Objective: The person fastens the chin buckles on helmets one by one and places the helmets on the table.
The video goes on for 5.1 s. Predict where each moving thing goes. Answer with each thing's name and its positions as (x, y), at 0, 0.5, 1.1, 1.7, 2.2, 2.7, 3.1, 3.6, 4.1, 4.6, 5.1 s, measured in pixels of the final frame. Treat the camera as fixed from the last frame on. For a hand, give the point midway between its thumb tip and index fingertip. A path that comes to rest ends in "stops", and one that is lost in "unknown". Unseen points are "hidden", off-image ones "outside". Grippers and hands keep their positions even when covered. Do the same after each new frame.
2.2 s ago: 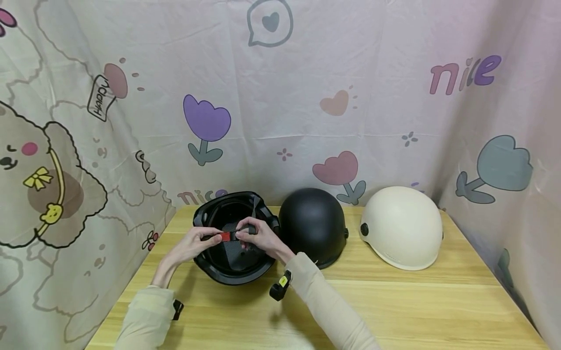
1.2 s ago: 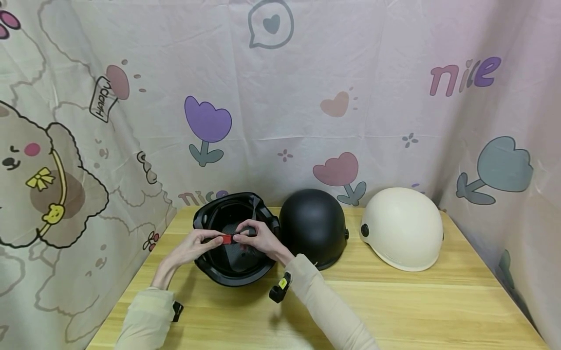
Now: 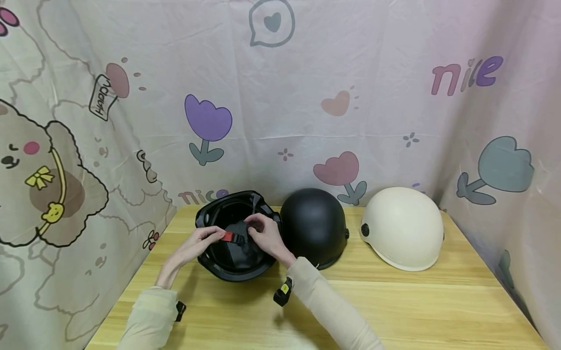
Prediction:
black helmet: (238, 236) (233, 233) (235, 234) (235, 233) (231, 235) (229, 235) stops
left hand: (218, 236) (217, 236) (215, 234) (204, 230) (192, 225) (184, 224) (180, 223) (178, 223) (178, 221) stops
right hand: (240, 226) (251, 223) (255, 225) (255, 229) (253, 231) (252, 232) (253, 230) (253, 232) (253, 234) (253, 237) (252, 240)

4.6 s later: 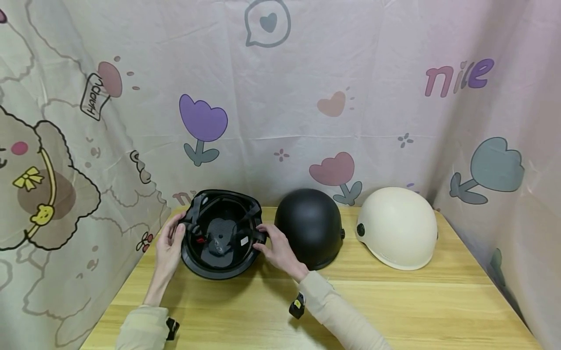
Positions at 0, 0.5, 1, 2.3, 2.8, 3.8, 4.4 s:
left hand: (172, 222) (175, 220) (177, 220) (181, 216) (186, 214) stops
right hand: (249, 238) (248, 241) (248, 243) (247, 248) (243, 253) (251, 254) (250, 257)

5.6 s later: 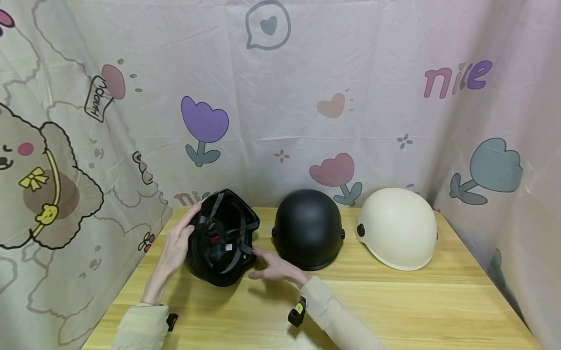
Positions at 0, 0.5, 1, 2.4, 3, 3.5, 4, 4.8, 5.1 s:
right hand: (242, 264) (242, 263) (243, 260) (245, 258) (242, 252) (226, 239) (205, 232) (195, 227) (194, 227)

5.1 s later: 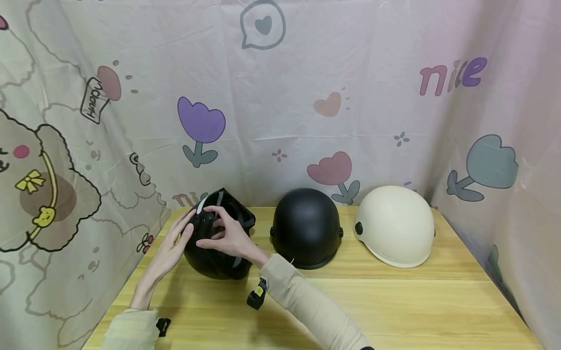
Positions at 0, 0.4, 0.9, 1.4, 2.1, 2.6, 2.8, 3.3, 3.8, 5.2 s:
black helmet: (217, 235) (216, 236) (213, 236) (207, 235) (201, 234) (202, 234) (202, 234) (205, 233) (208, 232) (215, 232)
left hand: (185, 220) (180, 219) (176, 217) (173, 215) (172, 214) (176, 217) (178, 218) (182, 217) (184, 217) (175, 236)
right hand: (192, 227) (193, 227) (198, 223) (202, 220) (208, 217) (213, 216) (215, 216) (218, 215) (222, 213) (229, 208)

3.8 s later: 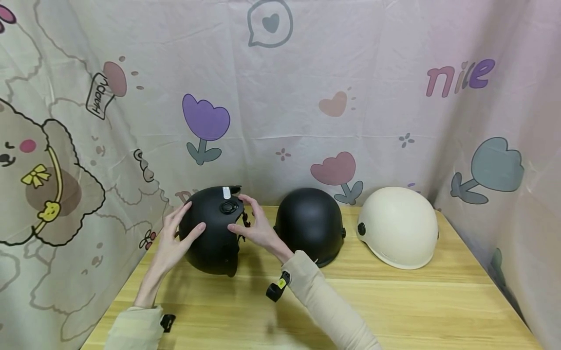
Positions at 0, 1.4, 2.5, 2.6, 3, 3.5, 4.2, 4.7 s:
black helmet: (211, 230) (218, 230) (224, 228) (224, 228) (225, 229) (225, 230) (226, 234) (226, 236)
left hand: (188, 215) (179, 234) (174, 228) (176, 228) (184, 231) (187, 233) (191, 234) (192, 235)
right hand: (226, 211) (233, 206) (246, 211) (246, 211) (244, 216) (245, 222) (244, 233) (243, 237)

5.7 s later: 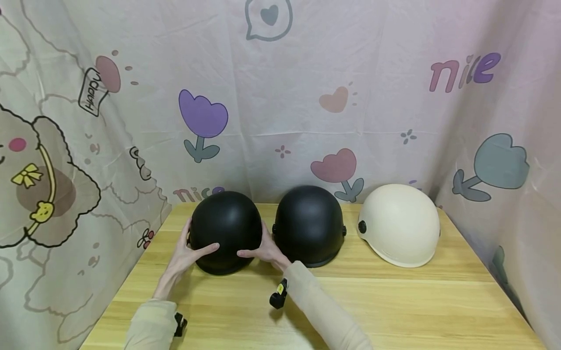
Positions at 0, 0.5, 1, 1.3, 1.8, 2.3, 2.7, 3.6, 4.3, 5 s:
right hand: (242, 234) (241, 234) (241, 234) (241, 234) (242, 235) (254, 232) (289, 225) (334, 228) stops

